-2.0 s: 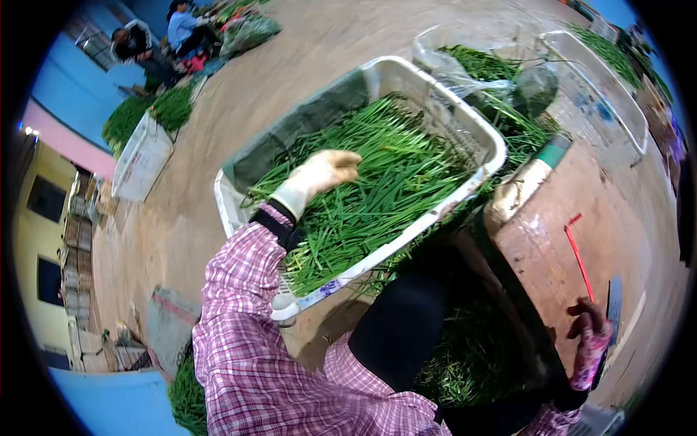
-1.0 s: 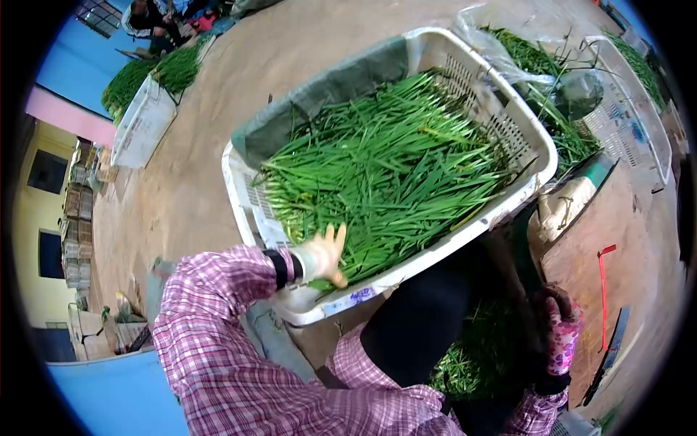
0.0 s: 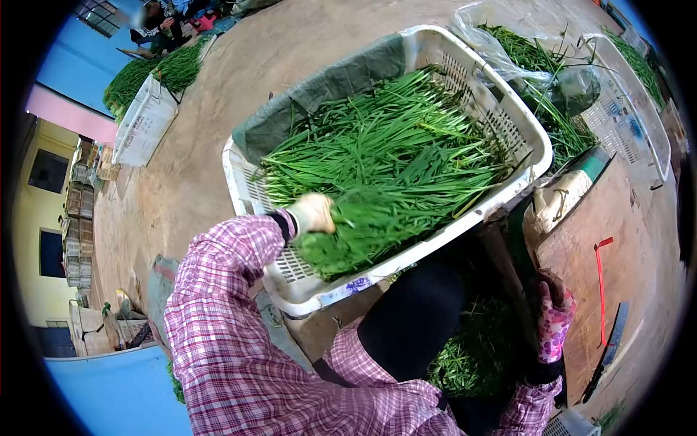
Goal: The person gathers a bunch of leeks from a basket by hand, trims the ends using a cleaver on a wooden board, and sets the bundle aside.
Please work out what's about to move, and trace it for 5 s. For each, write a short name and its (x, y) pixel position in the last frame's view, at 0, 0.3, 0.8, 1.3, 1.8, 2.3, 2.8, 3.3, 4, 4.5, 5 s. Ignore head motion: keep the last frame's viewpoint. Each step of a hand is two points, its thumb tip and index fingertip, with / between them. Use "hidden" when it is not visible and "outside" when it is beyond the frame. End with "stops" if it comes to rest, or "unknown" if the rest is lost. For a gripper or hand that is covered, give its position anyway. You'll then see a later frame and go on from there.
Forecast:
bunch of green leeks: hidden hidden hidden hidden hidden hidden (417, 103) (408, 108) (403, 112) (403, 112) (409, 118)
left hand: (330, 227)/(324, 214) (328, 238)/(323, 221) (320, 236)/(315, 223) (277, 199)/(284, 172) (258, 195)/(264, 182) (337, 175)/(330, 136) (410, 112)/(391, 97) (408, 121)/(405, 108) (423, 153)/(424, 105) (463, 85)/(441, 69) (478, 150)/(464, 124)
right hand: (546, 284)/(544, 273) (541, 285)/(540, 274) (493, 275)/(493, 256) (499, 279)/(495, 265) (329, 253)/(328, 206) (441, 201)/(446, 185) (442, 195)/(446, 187) (441, 195)/(445, 190) stops

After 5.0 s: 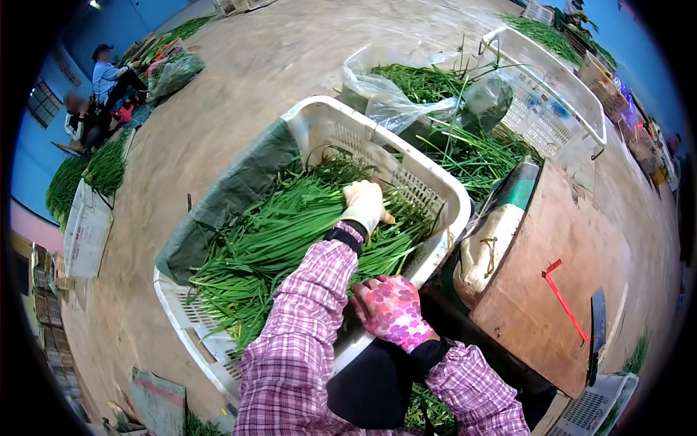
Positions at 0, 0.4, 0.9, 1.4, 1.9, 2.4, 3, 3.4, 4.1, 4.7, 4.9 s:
bunch of green leeks: (310, 213) (312, 215) (340, 218) (339, 237) (316, 270) (311, 282) (402, 391) outside (527, 434) hidden (649, 341)
left hand: (390, 221)/(369, 195) (375, 208)/(366, 186) (384, 216)/(373, 196) (352, 213)/(348, 191) (348, 253)/(330, 171) (324, 213)/(342, 221) (296, 256)/(309, 246) outside/(435, 418) outside/(514, 429) unknown
right hand: (357, 301)/(361, 293) (357, 301)/(363, 295) (357, 302)/(363, 294) (365, 234)/(404, 210) (319, 242)/(336, 206) (295, 257)/(306, 236) (581, 197)/(571, 151) outside outside (614, 407)/(631, 381) (579, 374)/(594, 348)

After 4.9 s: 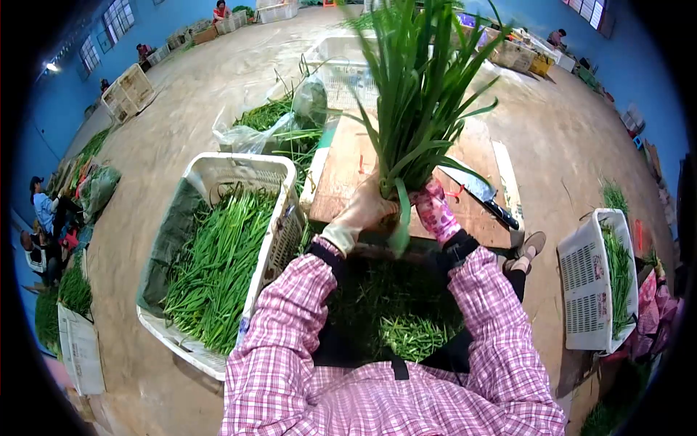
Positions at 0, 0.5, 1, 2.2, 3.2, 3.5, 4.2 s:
bunch of green leeks: (412, 120) (380, 95) (184, 179) (210, 246) (209, 235) (209, 248) (197, 211)
left hand: (405, 205)/(397, 159) (404, 205)/(393, 170) (231, 266)/(229, 223) (213, 312)/(228, 302) (202, 288)/(222, 278) (203, 302)/(221, 286) (210, 249)/(222, 238)
right hand: (395, 193)/(398, 171) (376, 172)/(372, 155) (264, 160)/(262, 139) (288, 110)/(284, 113) (252, 130)/(252, 134) (340, 49)/(346, 50) (231, 232)/(228, 233)

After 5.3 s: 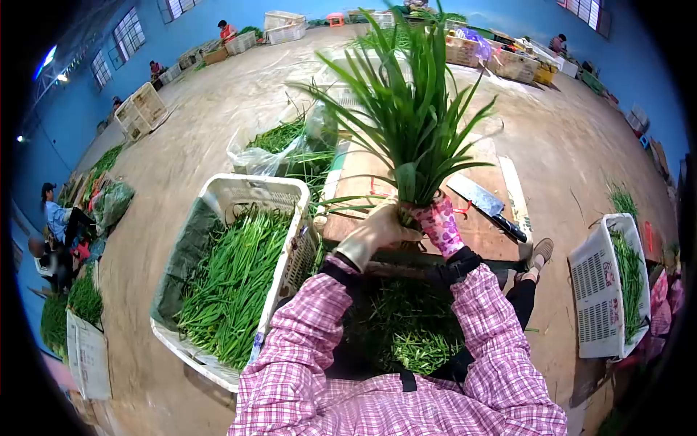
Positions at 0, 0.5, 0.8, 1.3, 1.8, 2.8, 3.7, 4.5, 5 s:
bunch of green leeks: (414, 136) (345, 161) (283, 266) (287, 308) (319, 305) (274, 291) (310, 285) (308, 277) (306, 269)
left hand: (421, 234)/(416, 216) (379, 202)/(379, 192) (280, 258)/(287, 251) (301, 331)/(292, 311) (330, 332)/(326, 312) (252, 288)/(243, 260) (292, 271)/(291, 252) (305, 267)/(306, 254) (311, 260)/(312, 249)
right hand: (406, 206)/(409, 190) (374, 245)/(384, 207) (447, 273)/(440, 266) (426, 286)/(418, 293) (400, 293)/(394, 294) (473, 266)/(463, 268) (399, 285)/(393, 269) (402, 319)/(404, 301) (398, 298)/(400, 296)

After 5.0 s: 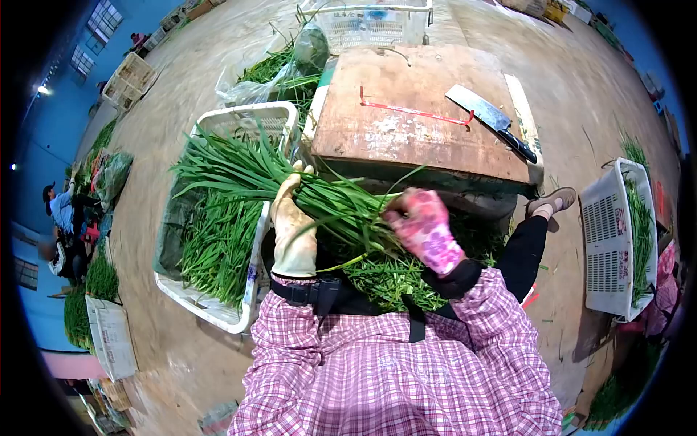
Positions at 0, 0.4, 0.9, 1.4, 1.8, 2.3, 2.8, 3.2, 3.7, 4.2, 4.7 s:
bunch of green leeks: (289, 187) (297, 195) (300, 191) (312, 193) (295, 187) (299, 185) (296, 186) (305, 183) (299, 178) (292, 177) (292, 178)
left hand: (293, 176)/(294, 165) (299, 179)/(300, 174) (303, 175)/(301, 176) (317, 180)/(318, 182) (290, 169)/(292, 170) (290, 167)/(294, 169) (282, 170)/(290, 169) (285, 170)/(301, 167) (280, 162)/(292, 159) (278, 159)/(292, 157) (270, 163)/(287, 157)
right hand: (389, 213)/(392, 211) (413, 235)/(420, 234) (429, 219)/(436, 220) (395, 206)/(393, 212) (463, 212)/(458, 214) (422, 211)/(427, 209) (436, 212)/(440, 209) (382, 218)/(378, 236) (414, 218)/(422, 198) (421, 233)/(421, 228) (415, 233)/(411, 235)

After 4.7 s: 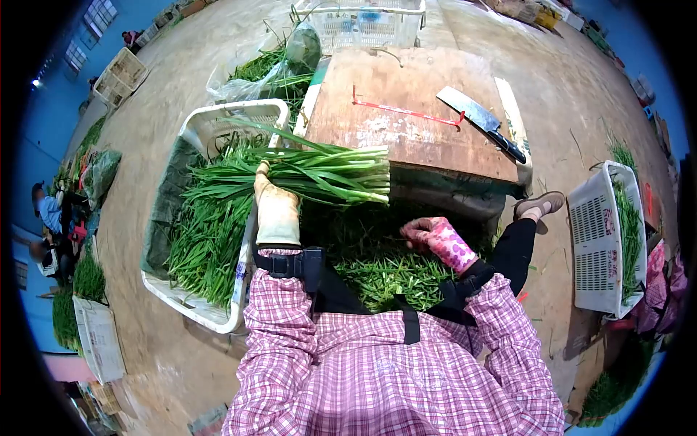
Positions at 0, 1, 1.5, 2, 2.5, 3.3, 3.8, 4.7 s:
bunch of green leeks: (283, 174) (281, 183) (279, 190) (292, 195) (299, 192) (296, 184) stops
left hand: (262, 158)/(279, 154) (262, 180)/(272, 169) (255, 178)/(272, 173) (283, 190)/(286, 178) (288, 176)/(299, 176) (286, 167)/(291, 170) (290, 166)/(294, 171) (290, 164)/(298, 166)
right hand: (406, 230)/(402, 232) (424, 224)/(433, 220) (413, 215)/(412, 204) (378, 217)/(379, 206) (368, 220)/(375, 199) (387, 197)/(383, 203) (376, 199)/(375, 205) (373, 210)/(375, 210)

